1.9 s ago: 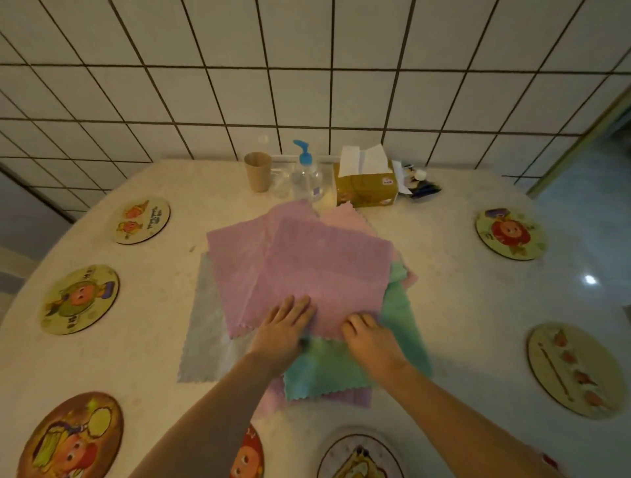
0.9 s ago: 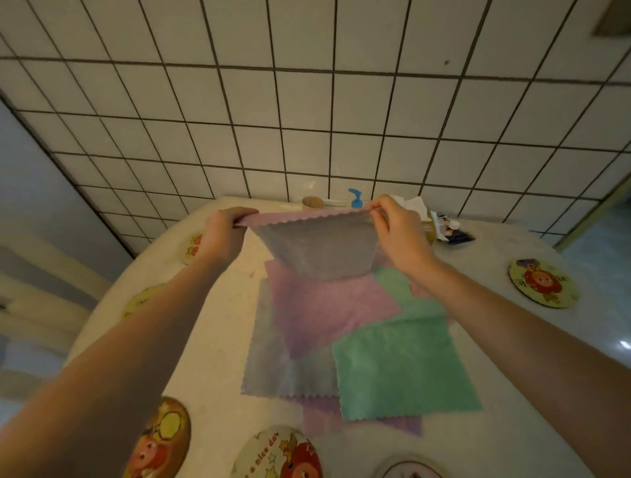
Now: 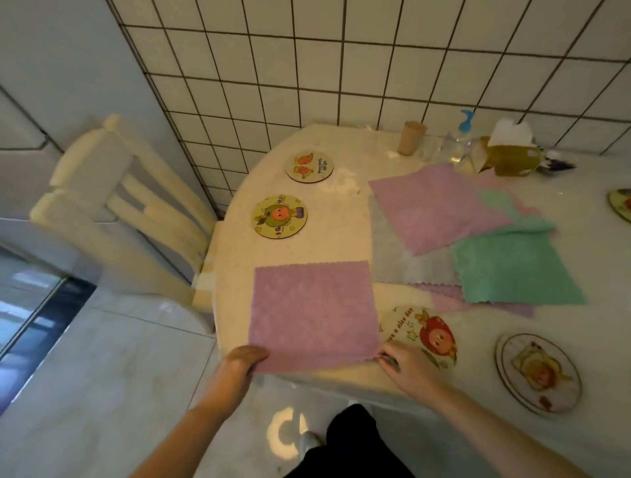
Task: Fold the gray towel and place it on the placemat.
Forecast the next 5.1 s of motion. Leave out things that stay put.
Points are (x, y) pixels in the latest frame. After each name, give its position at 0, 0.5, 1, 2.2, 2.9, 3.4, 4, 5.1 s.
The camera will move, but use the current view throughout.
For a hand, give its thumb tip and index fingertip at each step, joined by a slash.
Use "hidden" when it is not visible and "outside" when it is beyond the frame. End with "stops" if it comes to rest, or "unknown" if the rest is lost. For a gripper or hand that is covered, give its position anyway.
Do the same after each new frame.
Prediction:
purple and gray towel: (314, 315) (312, 291) (313, 286) (310, 288) (311, 283) (312, 286) (289, 283) (280, 291)
left hand: (252, 371)/(267, 354) (251, 284)/(253, 292) (253, 273)/(259, 283) (281, 342)/(282, 316) (336, 323)/(328, 302) (356, 309)/(342, 295) (292, 294)/(302, 291) (276, 329)/(272, 327)
right hand: (374, 359)/(373, 364) (370, 268)/(368, 265) (366, 261)/(365, 261) (394, 341)/(358, 312) (368, 311)/(355, 310) (359, 262)/(331, 266) (320, 265)/(308, 260) (278, 259)/(283, 253)

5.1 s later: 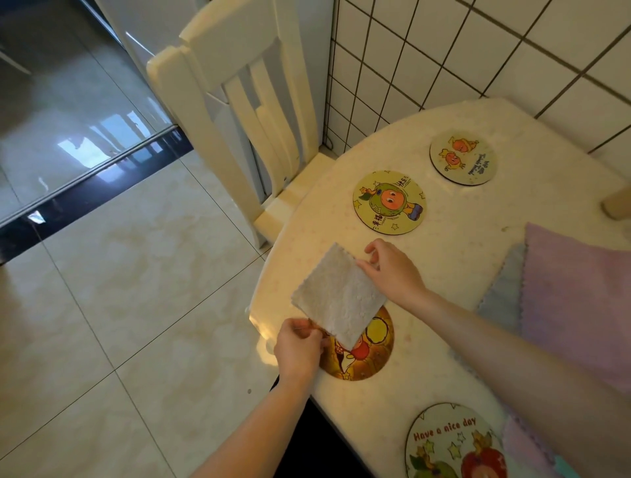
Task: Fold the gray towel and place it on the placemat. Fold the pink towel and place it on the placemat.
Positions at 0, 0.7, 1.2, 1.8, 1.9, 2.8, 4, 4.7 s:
purple and gray towel: (340, 295) (351, 297) (421, 189) (481, 139) (478, 142) (472, 151) stops
purple and gray towel: (582, 296) (582, 296) (582, 296) (582, 296) (582, 296) (582, 296) (587, 309) (596, 224)
left hand: (312, 332)/(310, 326) (334, 309)/(328, 313) (391, 177)/(382, 178) (475, 110)/(471, 109) (478, 115)/(475, 113) (453, 125)/(459, 114) (525, 320)/(553, 319) (599, 175)/(618, 165)
right hand: (359, 258)/(369, 252) (356, 270)/(369, 274) (449, 178)/(444, 179) (498, 155)/(497, 157) (489, 161)/(490, 162) (493, 197)/(493, 196) (579, 352)/(571, 356) outside

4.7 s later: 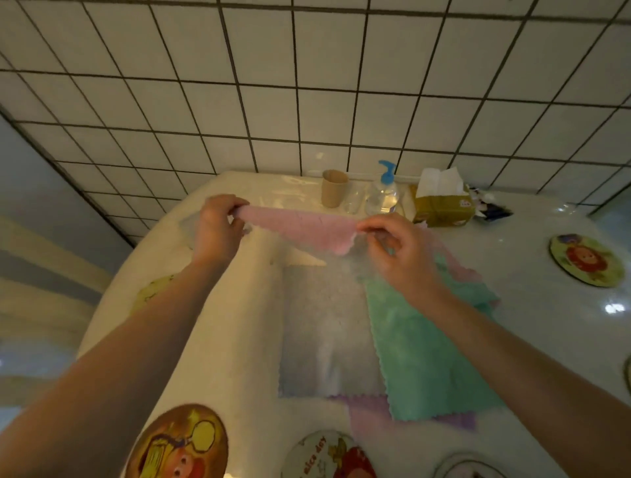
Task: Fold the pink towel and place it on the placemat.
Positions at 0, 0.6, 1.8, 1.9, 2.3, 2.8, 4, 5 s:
purple and gray towel: (301, 229) (198, 385) (215, 415) (216, 413) (216, 412) (217, 407) (207, 413) (215, 434)
left hand: (236, 218)/(242, 206) outside/(87, 466) (121, 391)/(125, 395) (124, 388)/(127, 395) (119, 380)/(124, 377) outside/(176, 458) outside/(240, 441) (166, 467)/(189, 464)
right hand: (372, 236)/(359, 226) (261, 439)/(257, 446) (284, 383)/(285, 379) (285, 382)/(286, 378) (289, 378)/(293, 371) outside/(229, 446) outside (231, 416)/(243, 417)

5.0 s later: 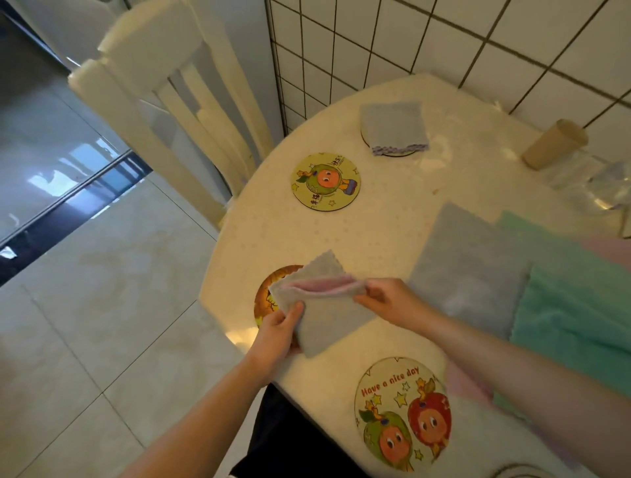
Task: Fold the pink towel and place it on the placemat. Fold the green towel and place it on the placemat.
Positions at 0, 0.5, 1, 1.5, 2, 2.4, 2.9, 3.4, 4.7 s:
purple and gray towel: (325, 304) (317, 300) (313, 300) (318, 304) (319, 306) (311, 237) (323, 176) stops
green and pink towel: (577, 340) (577, 340) (577, 340) (577, 340) (577, 340) (577, 340) (577, 340) (577, 340) outside
left hand: (302, 303)/(313, 312) (294, 305)/(298, 303) (315, 329)/(304, 297) (306, 331)/(283, 306) (308, 318)/(296, 313) (286, 241)/(282, 240) (313, 152)/(309, 148) (307, 154)/(303, 148) (489, 365)/(524, 358)
right hand: (356, 300)/(364, 307) (341, 279)/(354, 290) (327, 300)/(322, 269) (323, 268)/(315, 247) (321, 268)/(321, 262) (335, 213)/(335, 212) (353, 189)/(352, 187) (351, 194)/(355, 197) (502, 411)/(511, 405)

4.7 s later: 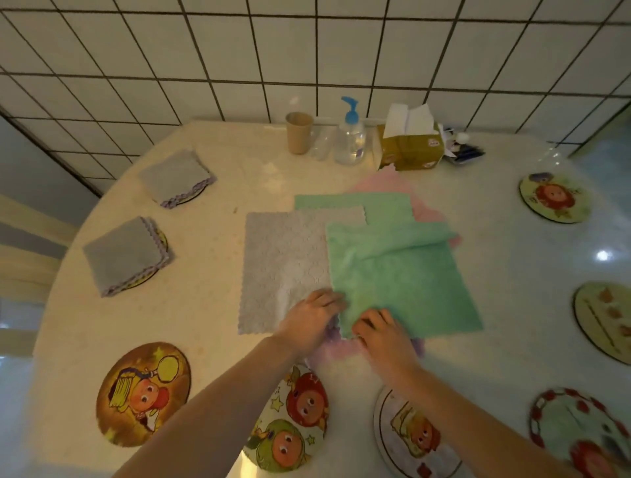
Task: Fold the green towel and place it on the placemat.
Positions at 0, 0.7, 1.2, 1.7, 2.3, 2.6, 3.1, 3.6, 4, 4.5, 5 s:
green and pink towel: (399, 279) (435, 243) (277, 214) (113, 360) (125, 400) (153, 368) (162, 358) (138, 359) (151, 359) (158, 358) (147, 367)
left hand: (327, 322)/(348, 298) (334, 229)/(340, 227) (167, 195)/(166, 192) (33, 414)/(33, 400) (62, 434)/(55, 450) (88, 355)/(84, 376) (100, 338)/(104, 355) (116, 393)/(130, 366) (99, 431)/(123, 396) (90, 423)/(106, 398) (68, 408)/(83, 386)
right hand: (357, 350)/(358, 341) (477, 206)/(476, 207) (361, 172)/(356, 170) (223, 376)/(215, 378) (225, 408)/(221, 413) (232, 324)/(233, 327) (243, 317)/(246, 319) (204, 358)/(200, 335) (235, 399)/(213, 377) (240, 399)/(219, 376) (236, 396)/(210, 387)

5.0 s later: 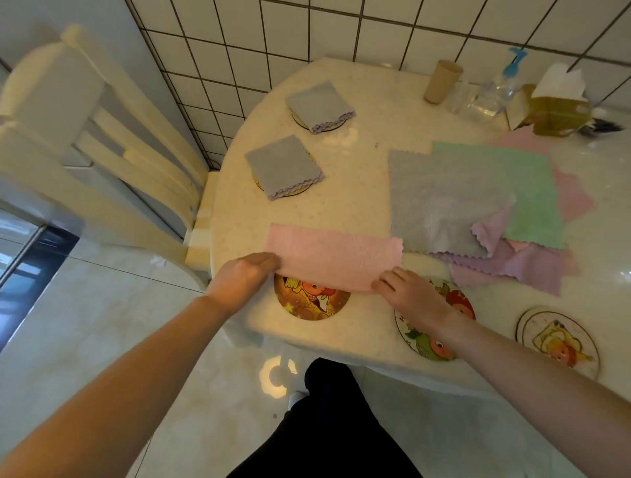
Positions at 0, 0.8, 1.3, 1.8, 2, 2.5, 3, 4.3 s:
green and pink towel: (333, 258) (320, 291) (312, 280) (292, 273) (291, 273) (289, 273) (290, 273) (320, 276)
left hand: (260, 282)/(275, 266) (341, 347)/(341, 328) (323, 314)/(333, 306) (268, 297)/(281, 296) (270, 298)/(281, 299) (295, 302)/(285, 317) (298, 306)/(288, 314) (308, 308)/(296, 273)
right hand: (403, 298)/(381, 286) (380, 332)/(356, 326) (374, 279)/(338, 287) (308, 251)/(319, 256) (310, 251)/(322, 257) (288, 239)/(298, 232) (274, 251)/(288, 239) (328, 241)/(333, 242)

